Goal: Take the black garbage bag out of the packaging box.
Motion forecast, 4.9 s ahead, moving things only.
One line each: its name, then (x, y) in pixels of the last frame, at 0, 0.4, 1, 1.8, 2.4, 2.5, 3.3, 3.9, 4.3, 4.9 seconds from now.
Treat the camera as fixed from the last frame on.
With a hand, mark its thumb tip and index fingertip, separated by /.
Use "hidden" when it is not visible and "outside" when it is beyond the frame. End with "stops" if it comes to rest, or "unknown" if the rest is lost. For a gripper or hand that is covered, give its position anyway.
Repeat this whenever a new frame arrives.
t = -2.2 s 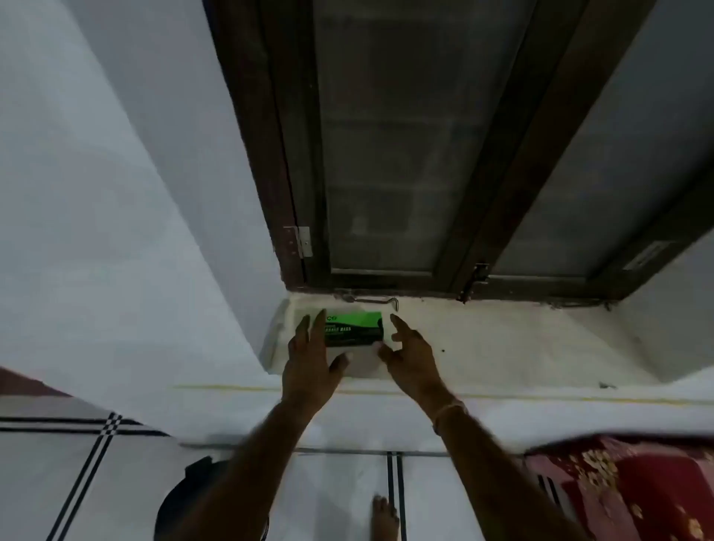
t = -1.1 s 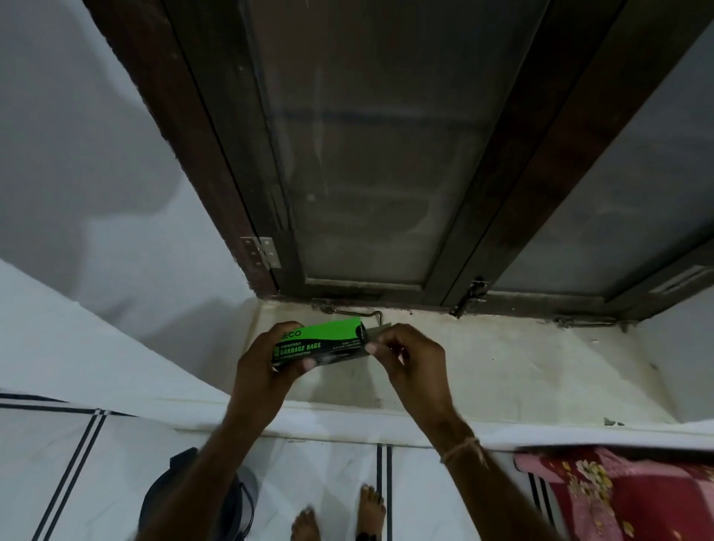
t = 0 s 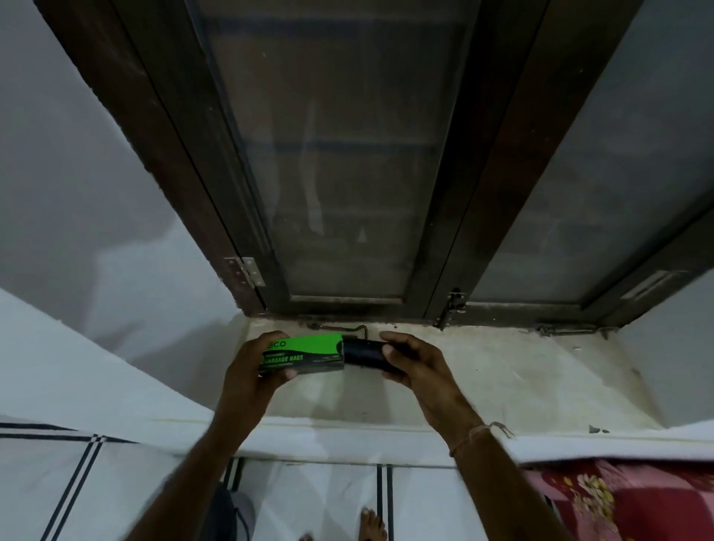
green and black garbage bag box: (303, 354) (286, 369) stops
roll of black garbage bags: (369, 354) (365, 350) (314, 397) (295, 431) (278, 436) (277, 434) (269, 443) (266, 443) (267, 444) (281, 438)
black garbage bag: hidden hidden (346, 376) (333, 434) (326, 426) (325, 420) (316, 434) (321, 433) (319, 435) (328, 432)
left hand: (295, 370)/(284, 339) (320, 364)/(292, 341) (306, 355)/(332, 357) (292, 376)/(321, 373) (278, 382)/(310, 382) (275, 383)/(307, 383) (269, 388)/(301, 387) (263, 389)/(298, 391) (270, 390)/(300, 389) (274, 385)/(307, 384)
right hand: (388, 352)/(382, 339) (382, 359)/(377, 348) (360, 357)/(351, 357) (307, 382)/(308, 395) (314, 376)/(313, 383) (333, 375)/(325, 379) (308, 385)/(304, 393) (312, 386)/(307, 391) (303, 381)/(293, 387) (307, 384)/(304, 386)

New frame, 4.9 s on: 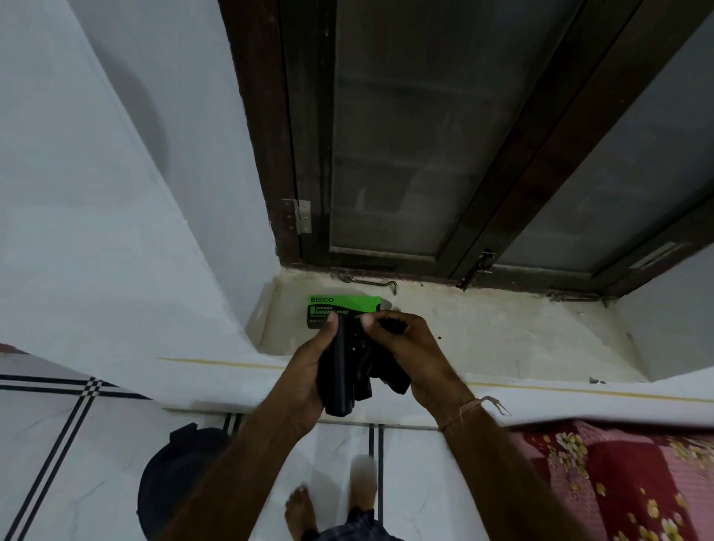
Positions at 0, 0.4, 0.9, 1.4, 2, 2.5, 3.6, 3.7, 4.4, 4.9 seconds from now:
green and black garbage bag box: (343, 306) (343, 306) (343, 306) (343, 306) (343, 306) (343, 306) (343, 306) (343, 306) (356, 302) (384, 308)
roll of black garbage bags: (339, 366) (351, 366) (370, 359) (366, 344) (363, 341) (363, 343) (376, 327) (385, 325) (426, 309) (428, 306)
black garbage bag: (383, 363) (387, 361) (394, 354) (404, 355) (392, 353) (402, 360) (399, 385) (402, 380) (447, 355) (434, 342)
left hand: (335, 317)/(361, 321) (343, 319)/(371, 326) (352, 315)/(378, 316) (358, 300)/(370, 305) (340, 302)/(366, 313) (337, 299)/(360, 307) (351, 297)/(358, 298) (362, 296)/(368, 297) (349, 318)/(331, 293) (375, 329)/(360, 298)
right hand: (365, 319)/(358, 323) (371, 325)/(369, 328) (380, 322)/(381, 324) (379, 327)/(378, 323) (390, 326)/(384, 330) (386, 318)/(368, 320) (375, 351)/(380, 328) (387, 339)/(388, 313) (441, 319)/(437, 302) (434, 305)/(434, 300)

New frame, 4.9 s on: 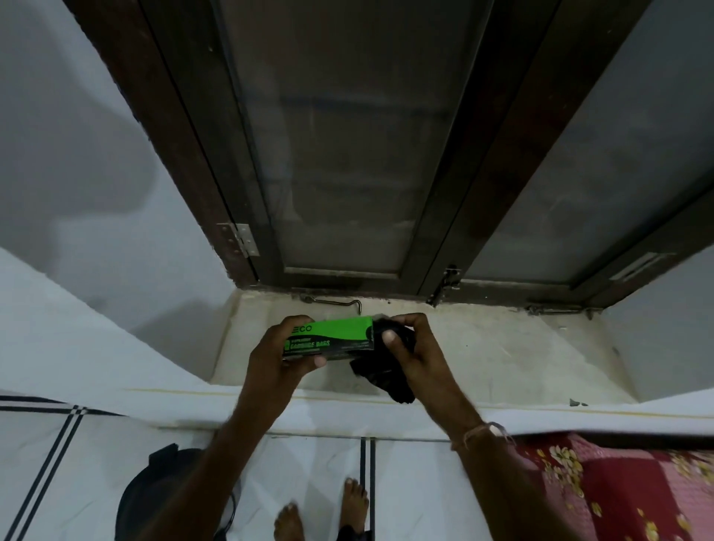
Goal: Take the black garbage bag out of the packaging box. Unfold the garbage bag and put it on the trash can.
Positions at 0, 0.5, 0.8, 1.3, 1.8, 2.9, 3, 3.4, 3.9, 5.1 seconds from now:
green and black garbage bag box: (328, 338) (313, 338) (304, 342) (297, 344) (289, 341) (308, 331) stops
black garbage bag: (386, 373) (380, 374) (380, 376) (366, 381) (354, 382) (346, 384) (346, 385) (298, 427) outside outside
left hand: (323, 359)/(311, 324) (309, 357)/(295, 327) (305, 360)/(289, 330) (294, 362)/(279, 331) (283, 361)/(268, 328) (297, 348)/(281, 310) (304, 348)/(274, 317) (296, 394)/(290, 383) outside outside
right hand: (384, 332)/(389, 325) (366, 337)/(372, 302) (375, 332)/(377, 314) (362, 340)/(366, 317) (355, 343)/(349, 317) (335, 349)/(346, 329) (344, 346)/(350, 335) (301, 366)/(281, 383) outside outside

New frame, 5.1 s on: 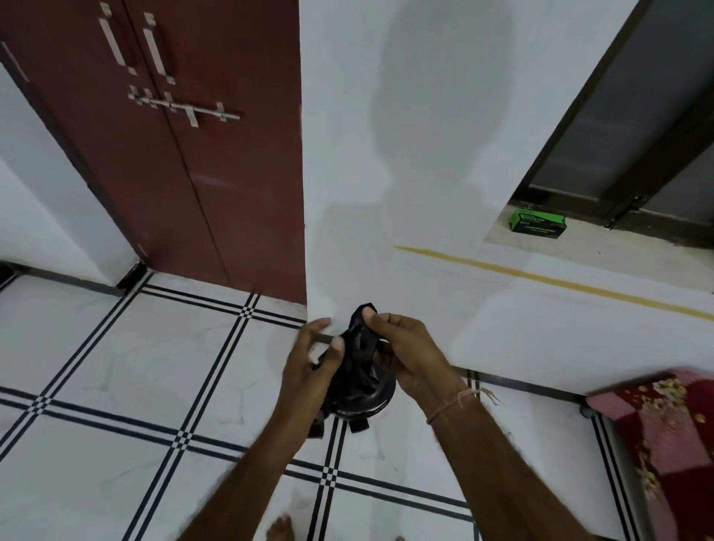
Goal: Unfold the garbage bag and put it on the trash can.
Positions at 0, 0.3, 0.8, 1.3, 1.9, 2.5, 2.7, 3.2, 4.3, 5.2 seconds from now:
black garbage bag: (357, 363) (335, 363) (332, 360) (344, 355) (367, 350) (372, 342) (380, 341) (380, 334) (339, 334) (345, 337)
left hand: (341, 338)/(336, 319) (331, 335)/(338, 337) (326, 306)/(332, 306) (332, 300)/(345, 305) (317, 309)/(308, 293) (370, 311)/(370, 315) (362, 314)/(377, 320) (368, 311)/(385, 328) (293, 296)/(313, 306) (316, 324)/(314, 304)
right hand: (362, 313)/(364, 329) (335, 302)/(337, 318) (335, 316)/(329, 318) (351, 318)/(346, 328) (398, 280)/(392, 305) (379, 291)/(381, 312) (375, 320)/(374, 326) (376, 331)/(376, 338) (383, 317)/(383, 315) (384, 328)/(375, 319)

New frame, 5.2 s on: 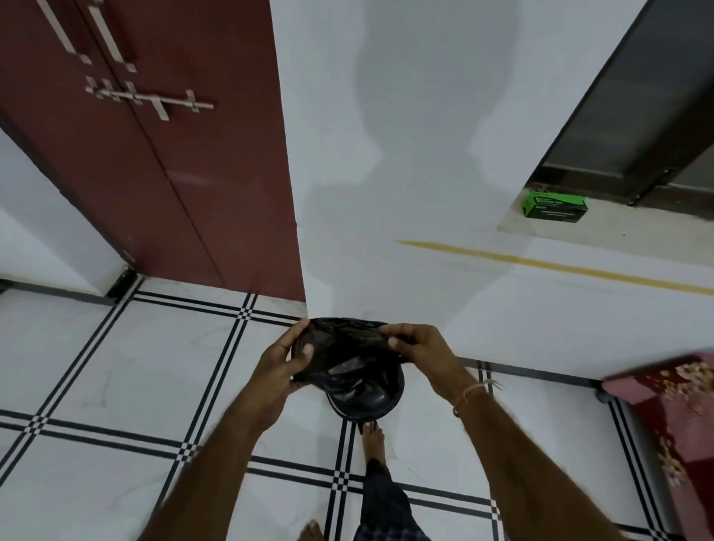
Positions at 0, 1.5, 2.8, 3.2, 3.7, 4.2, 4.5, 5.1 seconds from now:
black garbage bag: (348, 357) (360, 365) (362, 371) stops
left hand: (313, 345)/(310, 320) (349, 366)/(338, 350) (330, 384)/(328, 373) (324, 391)/(327, 394) (332, 400)/(332, 400) (334, 408)/(336, 405) (329, 389)/(333, 391) (328, 352)/(332, 361)
right hand: (391, 343)/(381, 332) (386, 360)/(384, 332) (400, 371)/(397, 371) (404, 381)/(401, 383) (412, 387)/(408, 388) (415, 377)/(400, 387) (408, 370)/(394, 374) (371, 338)/(373, 339)

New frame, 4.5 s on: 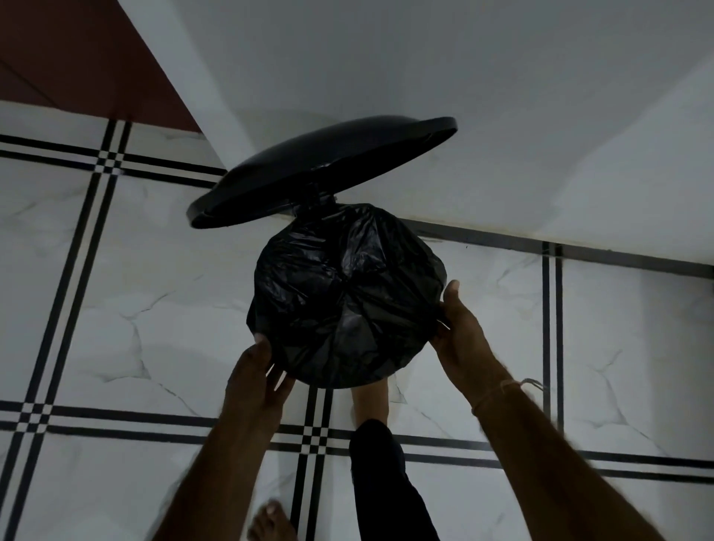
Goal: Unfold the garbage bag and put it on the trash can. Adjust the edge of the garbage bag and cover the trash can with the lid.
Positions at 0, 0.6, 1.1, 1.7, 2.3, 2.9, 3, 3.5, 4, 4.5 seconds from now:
left hand: (267, 334)/(279, 336) (258, 247)/(272, 267) (261, 246)/(265, 254) (262, 336)/(281, 339) (273, 350)/(294, 346) (279, 346)/(296, 334) (280, 347)/(298, 334) (280, 346)/(300, 331) (291, 360)/(306, 360) (308, 365)/(314, 351)
right hand: (456, 284)/(419, 289) (368, 209)/(372, 212) (380, 208)/(383, 225) (443, 278)/(437, 296) (450, 306)/(438, 310) (308, 302)/(314, 285) (307, 309)/(317, 281) (328, 311)/(343, 294) (436, 295)/(452, 295) (449, 305)/(437, 306)

